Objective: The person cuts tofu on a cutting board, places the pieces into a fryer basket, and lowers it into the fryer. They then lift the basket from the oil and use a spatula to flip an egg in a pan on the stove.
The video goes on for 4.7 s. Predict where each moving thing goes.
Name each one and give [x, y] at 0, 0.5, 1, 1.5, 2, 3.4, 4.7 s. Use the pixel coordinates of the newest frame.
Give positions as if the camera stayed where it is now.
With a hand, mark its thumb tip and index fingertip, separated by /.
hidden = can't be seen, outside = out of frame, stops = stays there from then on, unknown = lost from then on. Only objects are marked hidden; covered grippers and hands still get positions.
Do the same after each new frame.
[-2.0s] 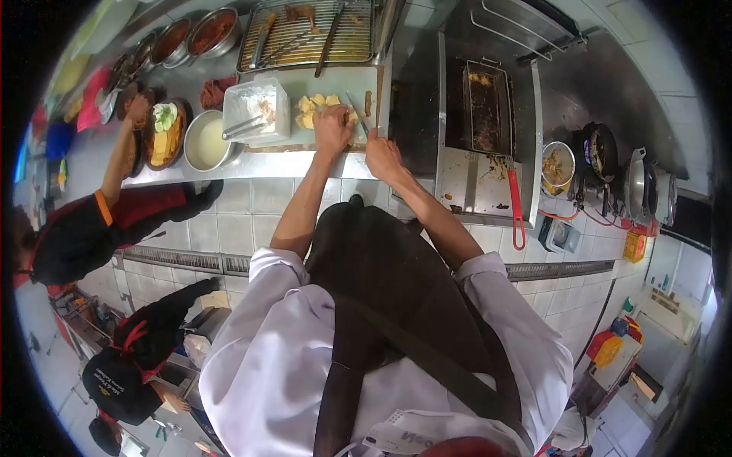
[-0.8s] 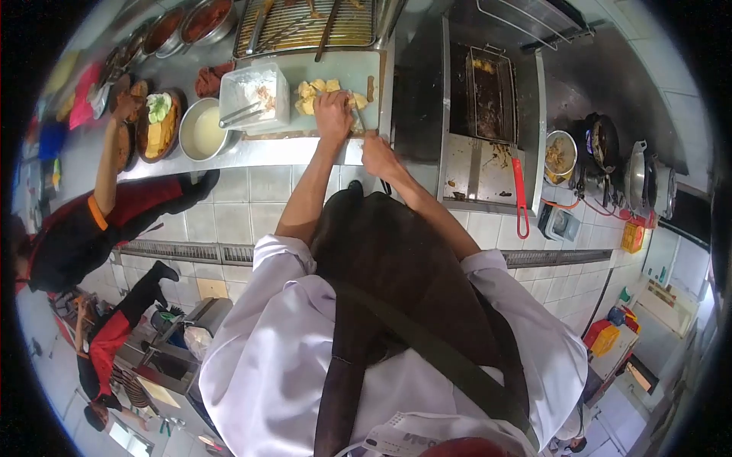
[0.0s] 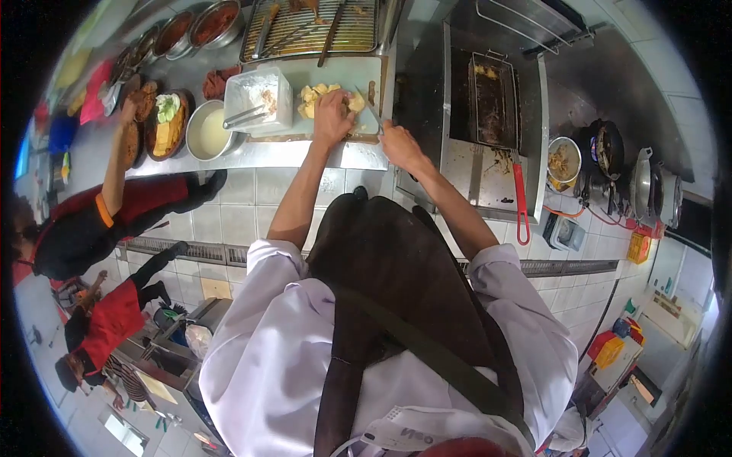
black-handled kitchen knife: [373, 111] [361, 109] [358, 106] [368, 135] [371, 136] [368, 79] [369, 86]
left hand: [352, 108]/[352, 96] [352, 105]/[349, 95] [354, 106]/[349, 95] [356, 109]/[357, 95] [365, 108]/[367, 101] [314, 174]/[308, 159] [332, 102]/[324, 82]
right hand: [384, 134]/[389, 128] [375, 128]/[375, 123] [373, 125]/[374, 120] [383, 164]/[383, 156] [392, 158]/[392, 158] [380, 91]/[385, 78] [344, 90]/[340, 76]

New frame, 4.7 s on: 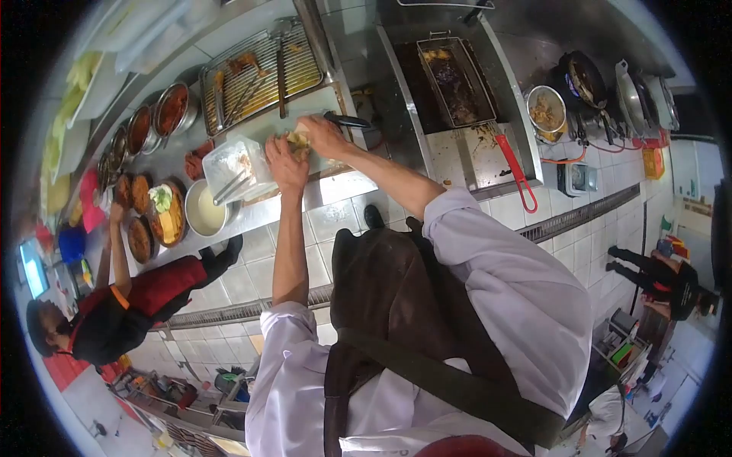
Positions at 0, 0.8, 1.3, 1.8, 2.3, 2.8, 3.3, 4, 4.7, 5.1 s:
tofu pieces: [297, 142] [389, 148] [292, 147] [292, 147] [292, 147] [292, 147] [292, 147] [296, 142] [318, 165] [378, 154]
left hand: [302, 147]/[286, 132] [379, 124]/[384, 127] [386, 148]/[389, 145] [321, 202]/[324, 196] [324, 176]/[335, 175] [347, 171]/[356, 174] [354, 193]/[352, 179] [296, 150]/[284, 131] [331, 181]/[311, 165] [384, 164]/[380, 155]
right hand: [308, 131]/[300, 119] [392, 130]/[389, 140] [435, 110]/[437, 110] [482, 167]/[478, 174] [450, 185]/[453, 182] [430, 114]/[438, 110] [407, 145]/[405, 134] [375, 121]/[368, 108] [325, 164]/[322, 161] [387, 162]/[394, 157]

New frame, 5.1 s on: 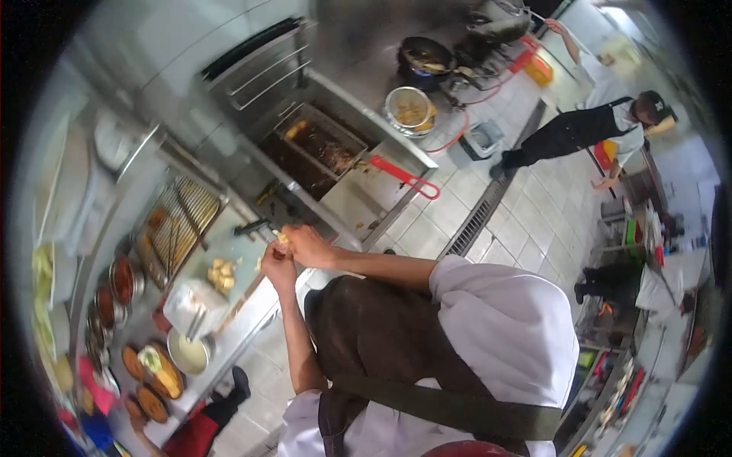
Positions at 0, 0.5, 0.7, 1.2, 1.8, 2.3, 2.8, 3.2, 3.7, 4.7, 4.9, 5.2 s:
tofu pieces: [280, 239] [311, 222] [315, 201] [215, 276] [212, 279] [213, 271] [229, 266] [221, 269] [215, 280] [216, 268] stops
left hand: [290, 243]/[284, 238] [314, 226]/[311, 220] [307, 228]/[306, 225] [311, 228]/[293, 219] [228, 273]/[220, 270] [222, 266]/[214, 265] [238, 255]/[225, 256] [230, 258]/[216, 260] [255, 290]/[235, 285] [231, 276]/[217, 267] [230, 275]/[223, 265] [226, 279]/[215, 266]
right hand: [286, 241]/[290, 234] [316, 217]/[315, 218] [319, 203]/[319, 201] [301, 223]/[297, 222] [231, 259]/[218, 261] [270, 203]/[267, 194] [251, 242]/[235, 234] [238, 242]/[230, 239] [268, 206]/[263, 194] [285, 187]/[282, 180] [307, 173]/[301, 169] [308, 183]/[300, 174]

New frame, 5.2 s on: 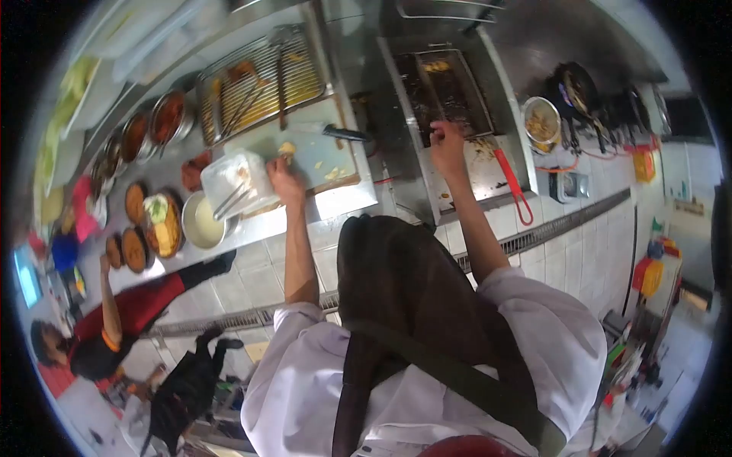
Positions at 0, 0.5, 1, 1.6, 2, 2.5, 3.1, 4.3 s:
tofu pieces: [284, 158] [330, 155] [436, 144] [417, 115] [375, 141] [303, 193] [347, 188] hidden
left hand: [290, 171]/[286, 153] [335, 151]/[330, 140] [432, 148]/[440, 123] [297, 156]/[295, 144] [318, 169]/[313, 163] [333, 208]/[320, 202] [349, 198]/[344, 193] [437, 100]/[429, 96]
right hand: [434, 133]/[433, 119] [329, 141]/[325, 141] [436, 126]/[433, 119] [422, 112]/[420, 104] [348, 158]/[345, 148] [320, 187]/[320, 184] [354, 181]/[356, 181] [533, 253]/[538, 250]

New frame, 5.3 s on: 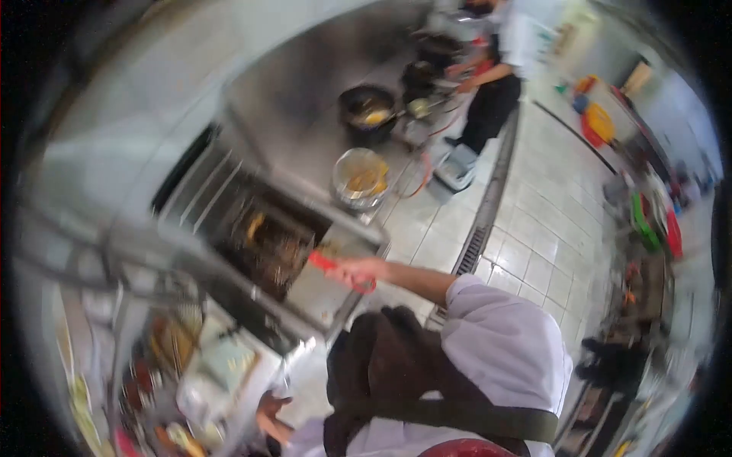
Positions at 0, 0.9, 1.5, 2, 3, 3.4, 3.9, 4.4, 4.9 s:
wire fryer basket with red handle: [270, 243] [258, 226] [249, 209] [259, 213] stops
metal tongs: hidden hidden hidden hidden hidden [220, 128] [248, 201] [244, 192] [280, 202]
left hand: [275, 391]/[268, 383] [366, 433]/[361, 433] [348, 422]/[345, 422] [357, 419]/[356, 419] unknown
right hand: [329, 272]/[333, 272] [355, 274]/[354, 273] [335, 257]/[335, 257] [324, 241]/[323, 250] unknown

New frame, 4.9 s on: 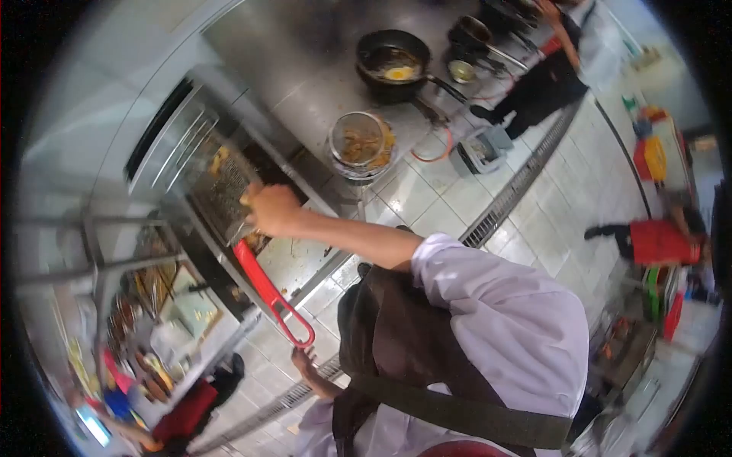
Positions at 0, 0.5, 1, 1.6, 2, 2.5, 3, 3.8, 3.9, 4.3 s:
metal tongs: [242, 183] [234, 203] [234, 203] [234, 203] [234, 203] [234, 203] [234, 203] hidden hidden hidden
long-handled metal spatula: [160, 279] [160, 279] [155, 271] [146, 283] [262, 353] [456, 233] [433, 42] [422, 34] [421, 30] [440, 41]
fried egg: [398, 73] [398, 73] [398, 73] [398, 73] [398, 73] [398, 73] [398, 73] [398, 73] [402, 71] [416, 70]
left hand: [299, 340]/[299, 337] [278, 372]/[274, 367] [277, 386]/[277, 384] [264, 378]/[263, 374] [297, 357]/[291, 354] [362, 327]/[363, 325] [432, 185]/[432, 180] [428, 135]/[422, 133] [432, 150]/[428, 151] [428, 200]/[428, 198]
right hand: [252, 217]/[260, 191] [236, 180]/[233, 169] [158, 284]/[159, 273] [157, 289]/[158, 290] [311, 356]/[305, 354] [492, 263]/[489, 254] [460, 34]/[459, 31] [422, 11]/[416, 9] [428, 6]/[422, 4] [461, 31]/[457, 28]

